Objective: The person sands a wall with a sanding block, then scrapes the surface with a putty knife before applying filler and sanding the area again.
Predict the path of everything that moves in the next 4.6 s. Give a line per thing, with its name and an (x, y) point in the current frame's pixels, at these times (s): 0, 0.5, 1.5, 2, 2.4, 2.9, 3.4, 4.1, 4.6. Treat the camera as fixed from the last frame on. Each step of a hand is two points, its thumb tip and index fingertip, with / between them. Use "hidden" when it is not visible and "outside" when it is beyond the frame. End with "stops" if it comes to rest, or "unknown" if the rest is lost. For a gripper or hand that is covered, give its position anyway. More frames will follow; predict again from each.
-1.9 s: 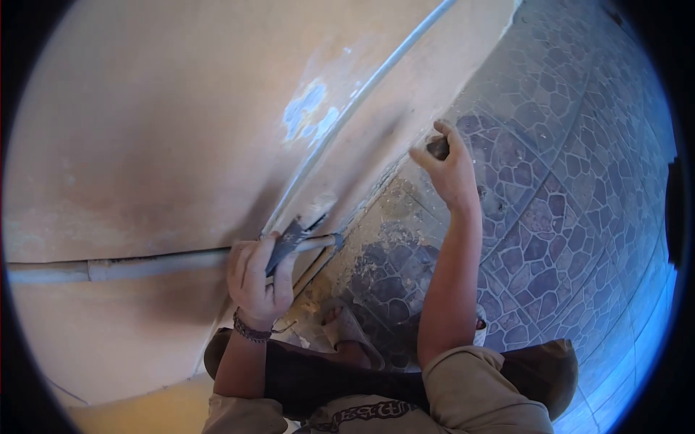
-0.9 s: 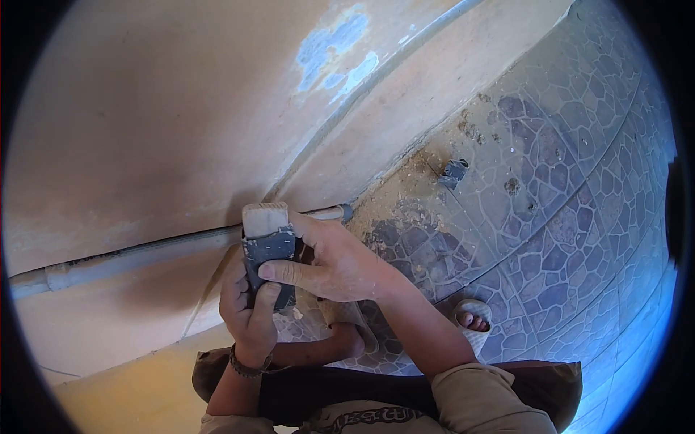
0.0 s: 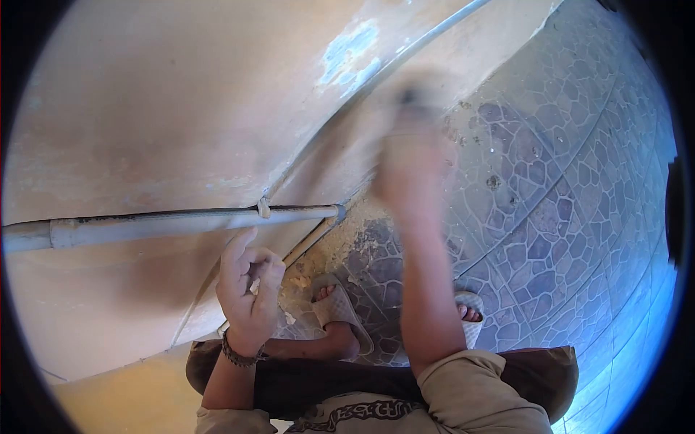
wooden sanding block wrapped in dark sandpaper: (413, 125) (384, 145) (461, 145) (429, 133) (320, 142) (395, 67) (395, 73) (446, 24) (286, 128)
left hand: (275, 265)/(251, 231) (253, 258)/(227, 225) (152, 249)/(118, 245) (182, 203)/(123, 212) (181, 215)/(123, 221) (192, 216)/(139, 221) (205, 203)/(156, 205) (221, 188)/(171, 185) (220, 223)/(169, 191)
right hand: (423, 109)/(423, 108) (400, 109)/(405, 113) (450, 107)/(441, 122) (456, 96)/(421, 108) (342, 115)/(366, 114) (411, 43)/(408, 63) (420, 47)/(417, 59) (443, 27)/(439, 42) (310, 90)/(321, 89)

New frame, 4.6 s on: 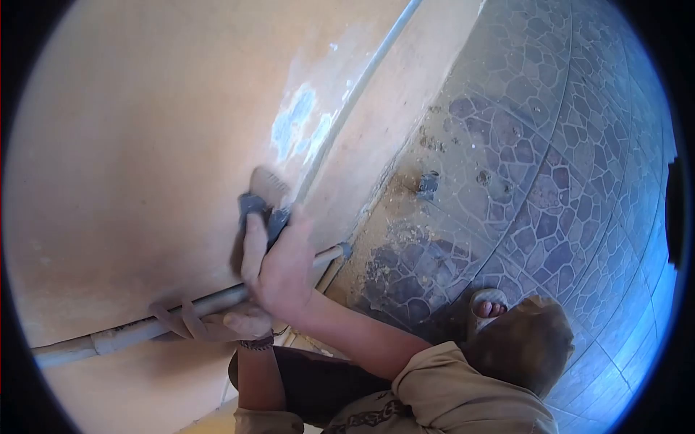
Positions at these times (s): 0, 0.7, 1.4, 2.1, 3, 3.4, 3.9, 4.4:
wooden sanding block wrapped in dark sandpaper: (258, 217) (288, 212) (295, 213) (317, 154) (353, 84) (430, 166) (525, 143) (563, 134)
left hand: (231, 308)/(181, 292) (210, 351)/(153, 334) (226, 319)/(180, 309) (231, 312)/(183, 309) (234, 283)/(194, 282) (266, 278)/(212, 266) (358, 93)/(367, 29) (181, 156)/(141, 67)
right hand: (266, 179)/(279, 167) (283, 200)/(309, 178) (298, 170)/(329, 154) (315, 136)/(350, 126) (364, 66)/(375, 70) (457, 139)/(447, 130) (564, 137)/(544, 109) (607, 117)/(568, 103)

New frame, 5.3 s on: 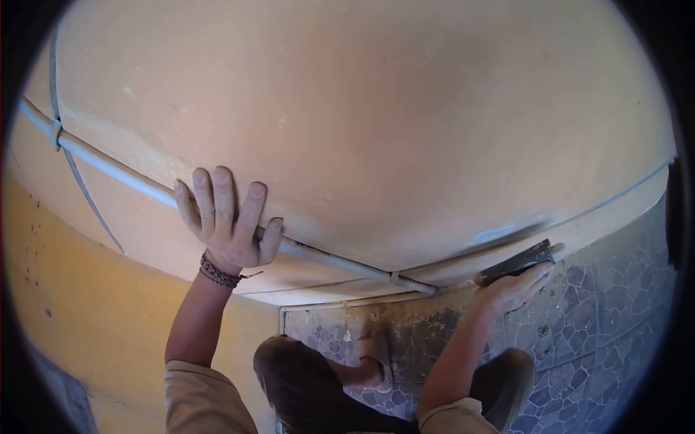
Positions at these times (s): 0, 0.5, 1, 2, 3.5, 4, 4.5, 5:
wooden sanding block wrapped in dark sandpaper: (517, 264) (455, 250) (456, 240) (374, 181) hidden hidden hidden (62, 116)
left hand: (274, 224)/(253, 176) (250, 206)/(177, 182) (246, 219)/(193, 187) (243, 219)/(208, 190) (262, 254)/(212, 218) (293, 278)/(229, 238) (309, 280)/(260, 239) (330, 270)/(310, 229)
right hand: (549, 267)/(547, 264) (451, 257)/(484, 237) (457, 244)/(483, 235) (367, 191)/(387, 167) unknown

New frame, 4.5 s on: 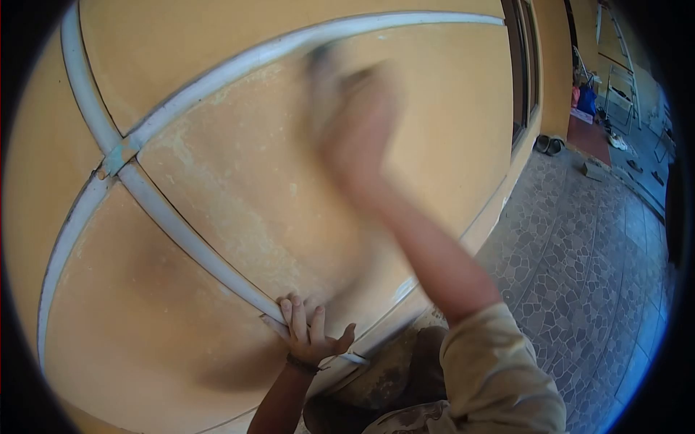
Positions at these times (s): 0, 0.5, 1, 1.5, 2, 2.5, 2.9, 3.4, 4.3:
wooden sanding block wrapped in dark sandpaper: (325, 78) (234, 156) (241, 152) (382, 53) (434, 18) (395, 52) (411, 51) (249, 111) (266, 110)
left hand: (349, 325)/(317, 307) (346, 324)/(329, 302) (342, 325)/(328, 306) (342, 324)/(325, 306) (351, 329)/(335, 310) (355, 325)/(336, 305) (238, 276)/(160, 250) (276, 251)/(180, 243) (314, 293)/(268, 269)
right hand: (320, 69)/(339, 91) (221, 191)/(242, 160) (300, 105)/(319, 115) (374, 63)/(382, 76) (383, 30)/(391, 41) (390, 58)/(384, 40) (385, 51)/(385, 29) (215, 171)/(211, 141) (270, 158)/(255, 127)

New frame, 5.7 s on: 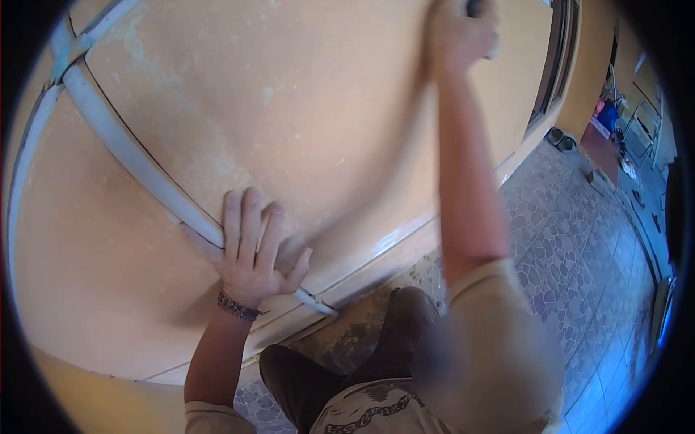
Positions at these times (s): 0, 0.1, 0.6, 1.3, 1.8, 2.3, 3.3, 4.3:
wooden sanding block wrapped in dark sandpaper: (474, 15) (336, 38) (244, 61) (445, 20) (301, 12) (217, 38) (472, 39) outside
left hand: (297, 252)/(274, 212) (297, 255)/(251, 217) (298, 265)/(221, 229) (301, 242)/(248, 203) (288, 243)/(225, 223) (266, 241)/(214, 224) (269, 257)/(249, 236) (281, 259)/(263, 239)
right hand: outside (377, 3)/outside (242, 136)/(218, 91) (407, 11)/(432, 3) (287, 35)/outside (190, 114)/(164, 76) (441, 22)/(459, 17) (196, 33)/(195, 1)

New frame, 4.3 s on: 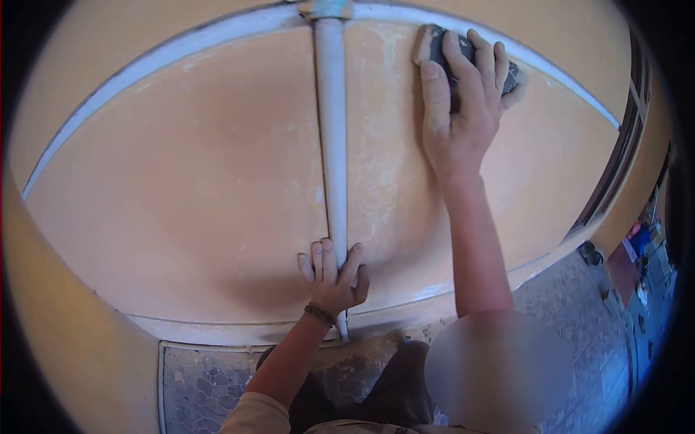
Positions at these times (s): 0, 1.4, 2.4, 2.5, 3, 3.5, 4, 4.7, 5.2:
wooden sanding block wrapped in dark sandpaper: (470, 63) (469, 190) (407, 293) (458, 282) (434, 286) (417, 295) (418, 319) (427, 317) (439, 325)
left hand: (361, 269)/(357, 246) (364, 270)/(354, 245) (368, 275)/(362, 249) (371, 274)/(365, 248) (376, 276)/(366, 251) (373, 277)/(363, 253) (364, 274)/(360, 251) (372, 290)/(362, 265) (381, 309)/(379, 286)
right hand: (433, 84)/(441, 60) (452, 196)/(451, 188) (407, 293)/(424, 288) (450, 277)/(461, 278) (428, 284)/(444, 285) (411, 297)/(430, 296) (417, 314)/(428, 319) (421, 319)/(431, 310) (456, 321)/(447, 317)

